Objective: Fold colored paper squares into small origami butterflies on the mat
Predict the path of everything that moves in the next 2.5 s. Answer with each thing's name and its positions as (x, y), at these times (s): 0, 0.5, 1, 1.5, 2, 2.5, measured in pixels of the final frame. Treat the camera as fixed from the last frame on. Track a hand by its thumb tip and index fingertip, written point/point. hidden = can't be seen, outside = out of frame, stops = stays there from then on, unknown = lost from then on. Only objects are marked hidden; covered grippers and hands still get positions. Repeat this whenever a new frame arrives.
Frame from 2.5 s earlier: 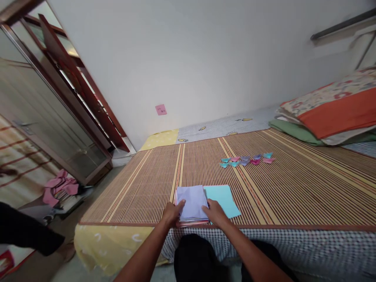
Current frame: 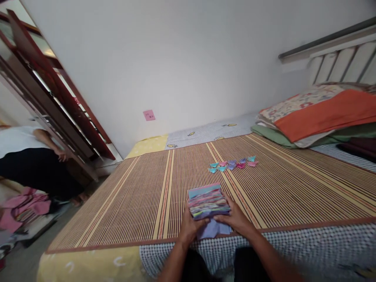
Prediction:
stack of colored paper squares: (208, 204) (207, 207) (207, 202) (205, 200) (206, 175) (208, 206)
lavender paper square: hidden hidden hidden (204, 197) (206, 173) (207, 204)
left hand: (211, 221)/(202, 203) (208, 219)/(198, 198) (203, 209)/(195, 196) (199, 195)/(197, 193) (196, 174)/(190, 171) (199, 203)/(192, 194)
right hand: (214, 218)/(213, 194) (211, 215)/(210, 193) (212, 206)/(208, 191) (208, 193)/(209, 190) (210, 173)/(211, 171) unknown

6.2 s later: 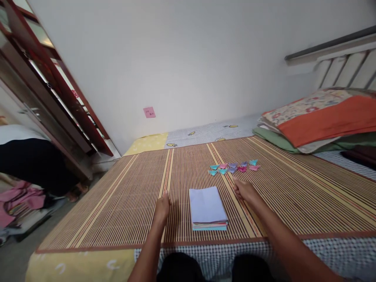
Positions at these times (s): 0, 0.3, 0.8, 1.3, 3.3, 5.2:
stack of colored paper squares: (208, 208) (208, 208) (208, 208) (208, 208) (208, 208) (194, 216)
lavender paper square: (207, 204) (207, 204) (205, 205) (205, 205) (232, 195) (200, 198)
right hand: (230, 180)/(230, 182) (232, 207)/(227, 201) (210, 225)/(208, 206) (208, 220)/(206, 211) (235, 193)/(231, 193) (205, 197)/(207, 194)

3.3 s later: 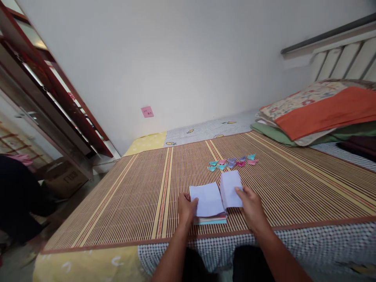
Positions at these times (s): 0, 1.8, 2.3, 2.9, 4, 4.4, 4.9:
stack of colored paper squares: (207, 204) (195, 210) (189, 192) stops
lavender paper square: (231, 190) (201, 194) (203, 170) (189, 176) (194, 178) (196, 168) (186, 173)
left hand: (195, 196)/(189, 190) (196, 207)/(189, 192) (182, 176)/(176, 168) (180, 174)/(182, 172) (179, 175)/(180, 175) (179, 172)/(186, 176) (184, 173)/(184, 182)
right hand: (234, 187)/(230, 188) (206, 192)/(207, 190) (205, 169)/(203, 169) (196, 170)/(196, 172) (203, 171)/(200, 168) (199, 170)/(201, 171) (192, 172)/(194, 174)

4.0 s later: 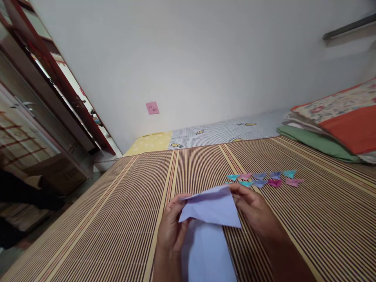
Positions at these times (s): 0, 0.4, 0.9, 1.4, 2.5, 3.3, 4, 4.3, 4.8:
lavender paper square: (211, 207) (215, 189) (199, 195) (197, 196) (206, 202) (209, 203) (213, 205) (215, 202) (207, 199)
left hand: (187, 199)/(188, 197) (189, 196)/(198, 201) (195, 197)/(195, 210) (196, 195)/(198, 204) (195, 196)/(209, 201) (204, 198)/(211, 211) (199, 197)/(202, 206) (222, 207)/(219, 209) (212, 202)/(211, 206)
right hand: (226, 197)/(220, 190) (219, 192)/(220, 193) (209, 196)/(210, 197) (207, 199)/(206, 200) (206, 206)/(204, 211) (211, 199)/(219, 209) (210, 200)/(210, 200) (210, 198)/(216, 206) (218, 196)/(220, 198)

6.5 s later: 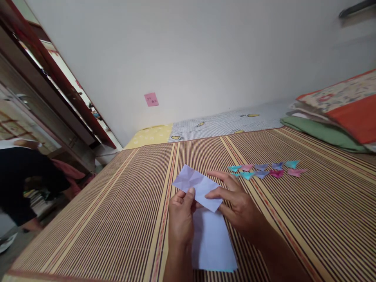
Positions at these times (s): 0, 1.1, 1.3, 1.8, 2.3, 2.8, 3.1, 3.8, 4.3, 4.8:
lavender paper square: (198, 187) (197, 182) (198, 183) (216, 193) (208, 199) (202, 188) (206, 190) (212, 195) (219, 198) (219, 199)
left hand: (197, 186)/(198, 188) (205, 190)/(200, 185) (202, 189)/(198, 185) (195, 184)/(211, 196) (198, 189)/(195, 184) (200, 189)/(198, 189) (209, 193)/(207, 190) (219, 199)/(218, 201) (221, 203)/(220, 215) (215, 199)/(214, 206)
right hand: (217, 199)/(206, 201) (215, 186)/(224, 195) (225, 180)/(225, 179) (229, 189)/(225, 190) (226, 192)/(211, 182) (211, 194)/(212, 200) (213, 191)/(218, 197) (217, 193)/(214, 193) (218, 193)/(222, 198) (218, 190)/(219, 196)

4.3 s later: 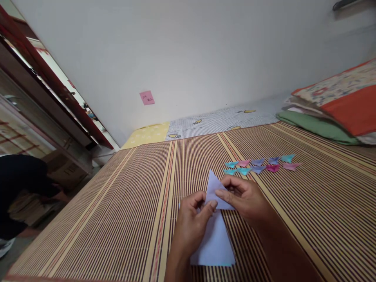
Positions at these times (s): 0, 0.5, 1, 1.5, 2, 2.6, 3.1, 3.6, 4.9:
lavender paper square: (216, 194) (216, 196) (208, 200) (207, 200) (208, 193) (192, 206) (200, 204) (205, 198) (216, 202)
left hand: (218, 200)/(217, 212) (211, 196)/(211, 203) (203, 195)/(206, 198) (202, 194)/(205, 201) (208, 193)/(199, 178) (191, 198)/(183, 184) (195, 202)/(197, 191) (197, 199)/(196, 179) (201, 192)/(204, 210)
right hand: (215, 190)/(219, 195) (214, 187)/(216, 193) (214, 194)/(210, 190) (212, 202)/(207, 203) (215, 191)/(212, 197) (207, 202)/(199, 203) (219, 194)/(203, 193) (211, 185)/(212, 192) (214, 183)/(219, 195)

